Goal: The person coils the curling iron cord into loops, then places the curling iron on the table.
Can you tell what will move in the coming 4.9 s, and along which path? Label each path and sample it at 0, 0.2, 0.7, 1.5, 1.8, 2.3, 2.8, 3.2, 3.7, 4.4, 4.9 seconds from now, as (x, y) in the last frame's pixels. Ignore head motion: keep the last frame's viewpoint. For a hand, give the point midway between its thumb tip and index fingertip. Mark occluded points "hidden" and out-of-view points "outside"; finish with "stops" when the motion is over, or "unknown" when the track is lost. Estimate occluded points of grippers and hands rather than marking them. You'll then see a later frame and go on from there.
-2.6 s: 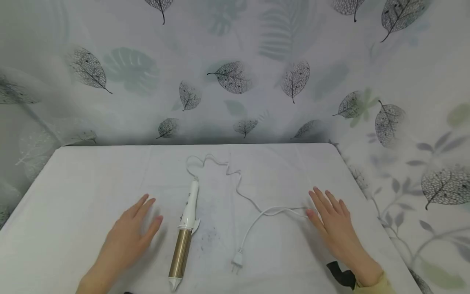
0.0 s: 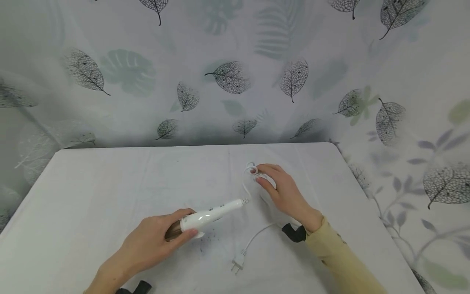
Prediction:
white and gold curling iron with cord: (198, 220) (200, 220) (198, 218) (195, 214) (192, 214) (189, 216) (190, 221) (193, 222) (189, 219) (183, 210) (183, 213)
left hand: (199, 225) (200, 227) (199, 223) (195, 219) (192, 219) (189, 222) (192, 228) (192, 231) (188, 226) (183, 218) (182, 218)
right hand: (258, 175) (252, 181) (242, 199) (237, 214) (235, 209) (236, 196) (227, 193) (220, 195) (219, 197) (231, 210) (235, 212)

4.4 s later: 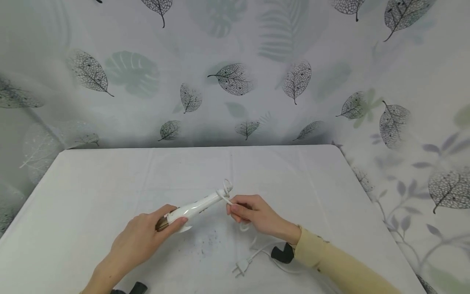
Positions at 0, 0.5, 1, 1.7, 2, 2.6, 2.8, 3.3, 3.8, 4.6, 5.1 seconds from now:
white and gold curling iron with cord: (185, 212) (184, 214) (186, 217) (194, 227) (196, 234) (196, 235) (195, 234) (190, 225) (189, 214) (188, 213) (190, 218)
left hand: (185, 219) (184, 219) (185, 223) (195, 234) (196, 240) (196, 242) (195, 242) (188, 234) (186, 223) (185, 221) (189, 226)
right hand: (232, 212) (237, 214) (236, 214) (230, 209) (230, 211) (228, 208) (226, 208) (223, 210) (231, 218) (225, 228) (229, 218)

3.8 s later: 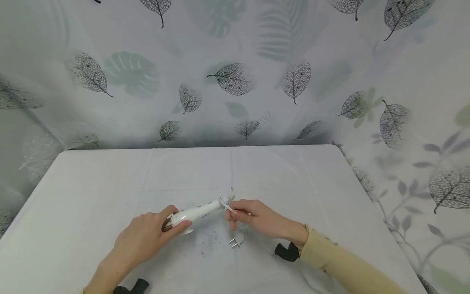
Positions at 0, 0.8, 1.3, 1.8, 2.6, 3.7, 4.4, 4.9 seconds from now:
white and gold curling iron with cord: (188, 215) (187, 213) (190, 218) (193, 225) (190, 230) (189, 227) (185, 218) (186, 213)
left hand: (185, 224) (185, 222) (189, 226) (193, 232) (189, 239) (187, 237) (182, 229) (184, 222)
right hand: (231, 219) (224, 229) (229, 219) (223, 214) (226, 208) (221, 212) (225, 225) (232, 225)

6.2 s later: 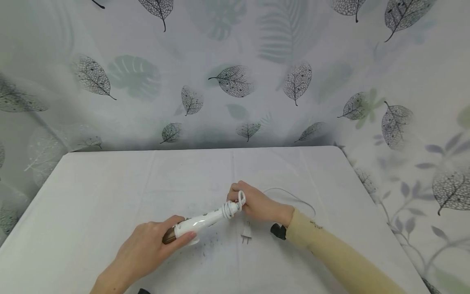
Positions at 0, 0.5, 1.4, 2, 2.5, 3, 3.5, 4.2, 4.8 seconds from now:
white and gold curling iron with cord: (193, 225) (196, 234) (195, 231) (191, 219) (186, 208) (186, 209) (189, 216) (196, 227) (197, 233)
left hand: (193, 233) (194, 243) (192, 239) (189, 228) (186, 217) (185, 216) (189, 226) (194, 236) (196, 241)
right hand: (234, 205) (235, 198) (223, 210) (226, 215) (231, 222) (233, 217) (235, 211) (231, 196) (231, 195)

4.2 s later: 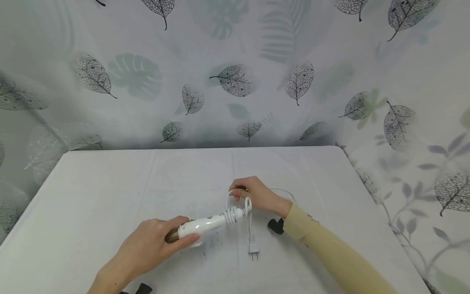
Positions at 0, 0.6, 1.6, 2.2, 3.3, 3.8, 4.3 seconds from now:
white and gold curling iron with cord: (197, 227) (198, 233) (194, 226) (187, 215) (186, 214) (188, 219) (194, 229)
left hand: (195, 236) (197, 241) (191, 235) (186, 222) (185, 221) (187, 227) (192, 236)
right hand: (232, 196) (232, 195) (228, 223) (230, 225) (230, 221) (235, 208) (233, 201)

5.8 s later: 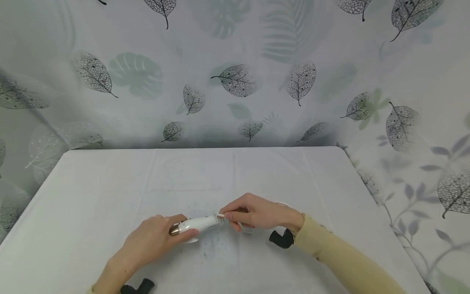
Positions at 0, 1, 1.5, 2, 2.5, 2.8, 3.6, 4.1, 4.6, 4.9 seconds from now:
white and gold curling iron with cord: (196, 225) (185, 207) (186, 209) (188, 214) (194, 223) (195, 227) (200, 233) (202, 233) (197, 222) (192, 214)
left hand: (195, 233) (183, 216) (185, 218) (187, 222) (194, 231) (194, 234) (198, 239) (201, 240) (195, 232) (189, 222)
right hand: (226, 221) (229, 232) (237, 228) (238, 218) (238, 207) (240, 199) (231, 197) (228, 207) (228, 231) (227, 234)

